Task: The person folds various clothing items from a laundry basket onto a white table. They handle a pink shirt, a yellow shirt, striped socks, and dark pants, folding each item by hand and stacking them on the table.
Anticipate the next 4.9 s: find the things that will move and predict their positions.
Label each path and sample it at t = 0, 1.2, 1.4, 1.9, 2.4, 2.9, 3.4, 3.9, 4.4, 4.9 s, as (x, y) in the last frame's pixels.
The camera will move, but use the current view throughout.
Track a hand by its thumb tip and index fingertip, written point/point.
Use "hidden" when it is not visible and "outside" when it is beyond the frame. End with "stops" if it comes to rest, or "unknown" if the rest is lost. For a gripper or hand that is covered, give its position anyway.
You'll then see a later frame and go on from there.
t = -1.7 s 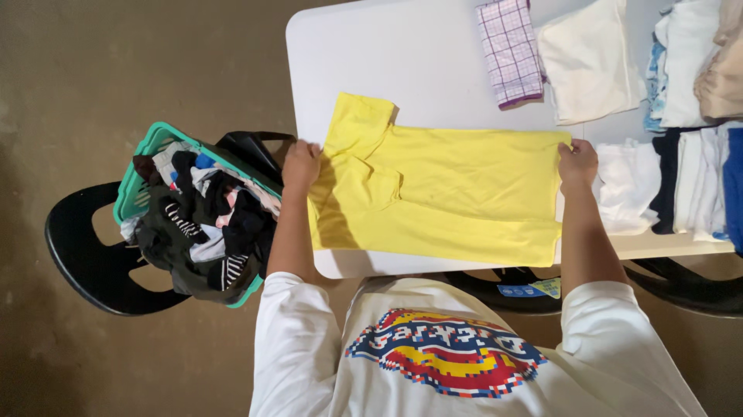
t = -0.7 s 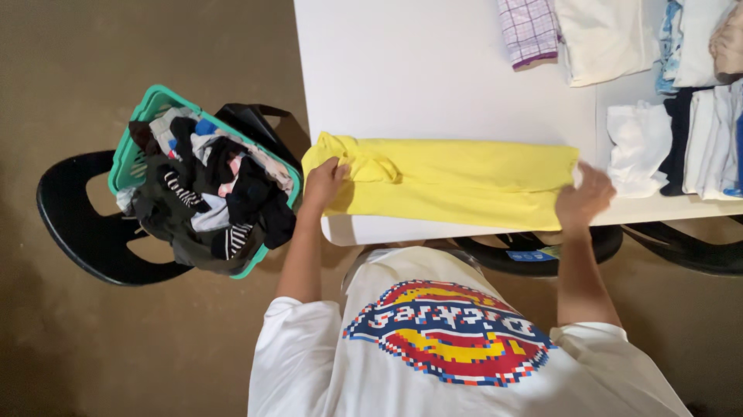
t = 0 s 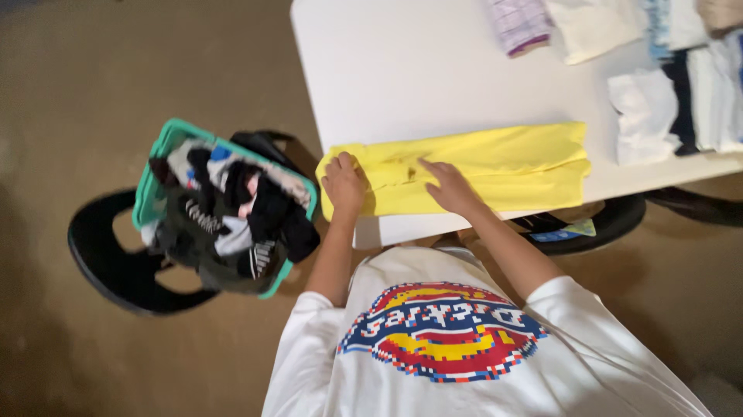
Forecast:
yellow shirt: (453, 173) (451, 166) (451, 163) (410, 170) (409, 176) (400, 175) (378, 182) (392, 186) (650, 171) outside
left hand: (356, 169)/(350, 163) (478, 198)/(492, 174) (482, 185)/(486, 164) (432, 172)/(414, 165) (418, 192)/(421, 171) (404, 163)/(425, 163) (358, 206)/(354, 213) (374, 194)/(358, 189) (592, 160)/(592, 138) outside
right hand: (429, 187)/(423, 159) (554, 166)/(568, 168) (554, 160)/(570, 153) (466, 173)/(478, 149) (481, 181)/(486, 172) (427, 178)/(431, 148) (371, 185)/(368, 158) (413, 177)/(415, 170) (699, 180)/(700, 164) outside

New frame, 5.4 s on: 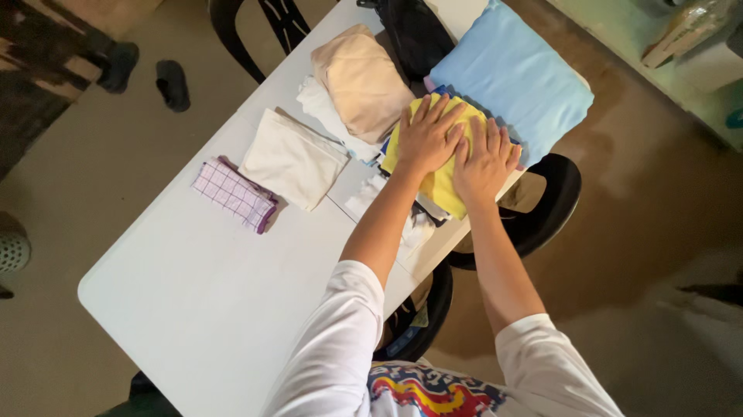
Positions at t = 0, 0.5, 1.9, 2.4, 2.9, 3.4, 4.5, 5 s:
yellow shirt: (447, 153) (453, 153) hidden hidden hidden hidden (367, 269) (367, 269)
black and white striped sock: hidden hidden outside outside outside outside (254, 368) outside
left hand: (464, 124)/(464, 99) (439, 161)/(431, 130) outside outside outside outside (297, 341)/(288, 338) (245, 377)/(237, 369)
right hand: (464, 134)/(478, 112) (461, 153)/(476, 127) outside outside outside outside (305, 335)/(302, 332) (279, 341)/(268, 339)

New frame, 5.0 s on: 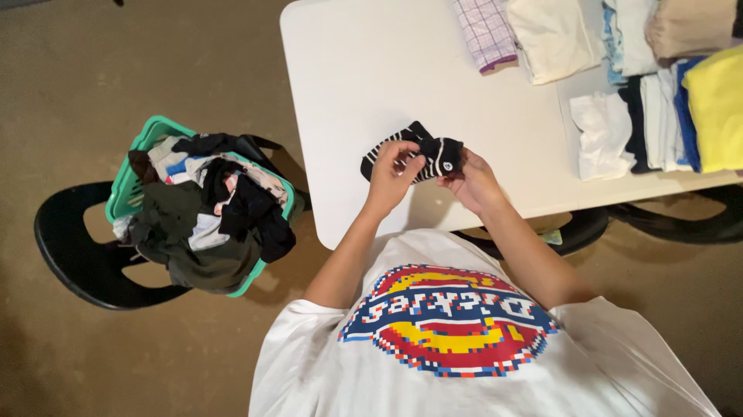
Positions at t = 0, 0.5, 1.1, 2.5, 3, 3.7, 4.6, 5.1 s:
black and white striped sock: (432, 160) (415, 177) (442, 169) (461, 173) (463, 180) stops
black and white striped sock: (391, 146) (391, 146) (391, 146) (402, 148) (420, 172) (462, 149) (474, 158) (467, 161)
left hand: (423, 160)/(418, 149) (415, 155)/(414, 153) (437, 189)/(437, 169) (372, 164)/(366, 162) (398, 156)/(395, 157) (451, 166)/(447, 158) (465, 171)/(467, 168) (434, 156)/(439, 135)
right hand: (454, 157)/(444, 148) (449, 163)/(451, 147) (475, 148)/(475, 137) (482, 180)/(489, 164) (439, 167)/(420, 170) (456, 170)/(465, 158) (467, 170)/(478, 156) (473, 181)/(468, 138)

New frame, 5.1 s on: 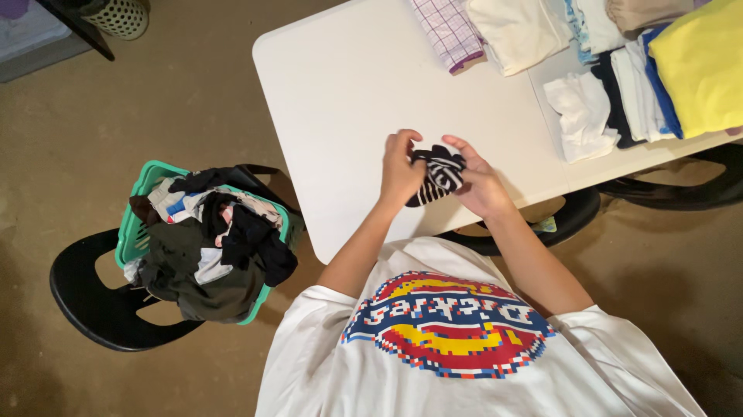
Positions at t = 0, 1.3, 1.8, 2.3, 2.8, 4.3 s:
black and white striped sock: (439, 168) (429, 155) (427, 163) (433, 145) (421, 132) (426, 180)
left hand: (416, 162)/(419, 142) (416, 159)/(419, 135) (416, 155)/(433, 155) (409, 139)/(417, 145) (347, 127)/(359, 118) (443, 144)/(443, 141)
right hand: (457, 182)/(446, 141) (444, 164)/(434, 155) (432, 167)/(426, 149) (468, 125)/(463, 127) (498, 118)/(492, 118) (463, 160)/(465, 122)

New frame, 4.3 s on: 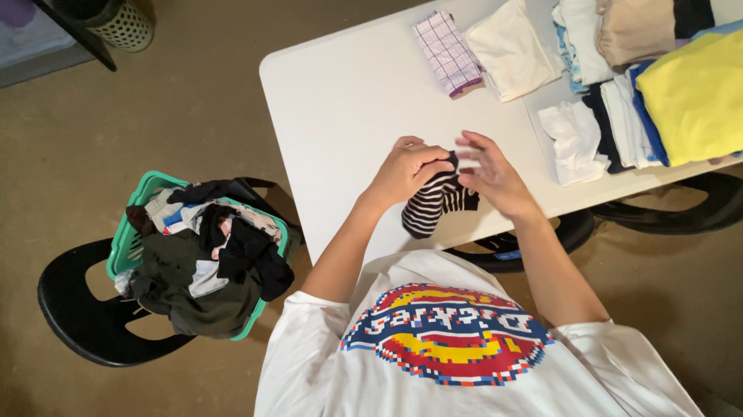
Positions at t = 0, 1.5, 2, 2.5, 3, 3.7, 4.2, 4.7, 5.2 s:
black and white striped sock: (456, 199) (456, 199) (456, 199) (456, 199) (456, 199) (445, 198) (440, 190) (450, 162) (538, 145)
black and white striped sock: (430, 197) (472, 161) (455, 170) (482, 166) (458, 192) (442, 202) (439, 194) (445, 169) (519, 155)
left hand: (447, 164)/(447, 161) (459, 169)/(454, 154) (437, 148)/(441, 152) (456, 197)/(456, 189) (428, 196)/(419, 192) (415, 208)/(410, 207) (420, 204)/(410, 203) (410, 158)/(401, 152) (479, 144)/(481, 146)
right hand: (464, 180)/(467, 144) (496, 151)/(489, 139) (500, 153)/(490, 150) (500, 156)/(498, 146) (488, 185)/(489, 178) (446, 211)/(453, 186) (457, 194)/(469, 183) (473, 175)/(473, 166) (538, 174)/(543, 166)

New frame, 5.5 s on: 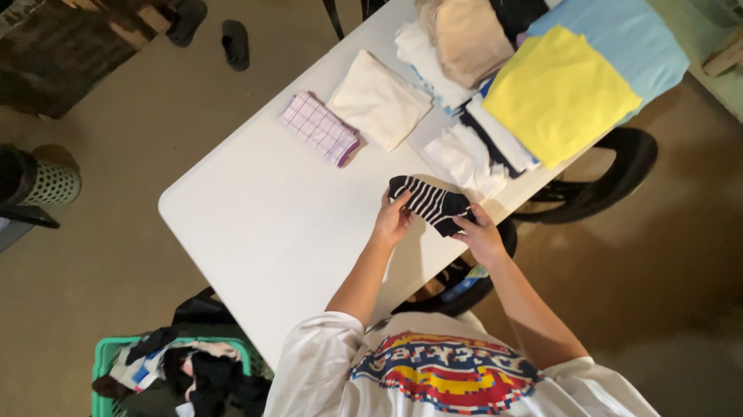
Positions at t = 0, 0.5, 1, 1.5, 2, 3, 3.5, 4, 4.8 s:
black and white striped sock: (431, 205) (470, 120) (536, 9) outside outside hidden hidden hidden hidden
black and white striped sock: (431, 203) (467, 120) (531, 10) outside outside hidden hidden hidden hidden
dark olive garment: (159, 401) (159, 401) (159, 401) (159, 401) (159, 401) (159, 401) (226, 414) outside (315, 243)
left hand: (406, 194)/(403, 187) (443, 122)/(441, 115) (500, 30)/(492, 35) outside (477, 65)/(479, 53) (284, 373)/(272, 373) outside outside (345, 406)/(346, 386)
right hand: (458, 219)/(460, 209) (494, 147)/(509, 125) (562, 32)/(574, 3) outside (545, 7)/outside (301, 373)/(293, 363) (286, 401)/(276, 394) (277, 413)/(269, 404) (334, 282)/(320, 272)

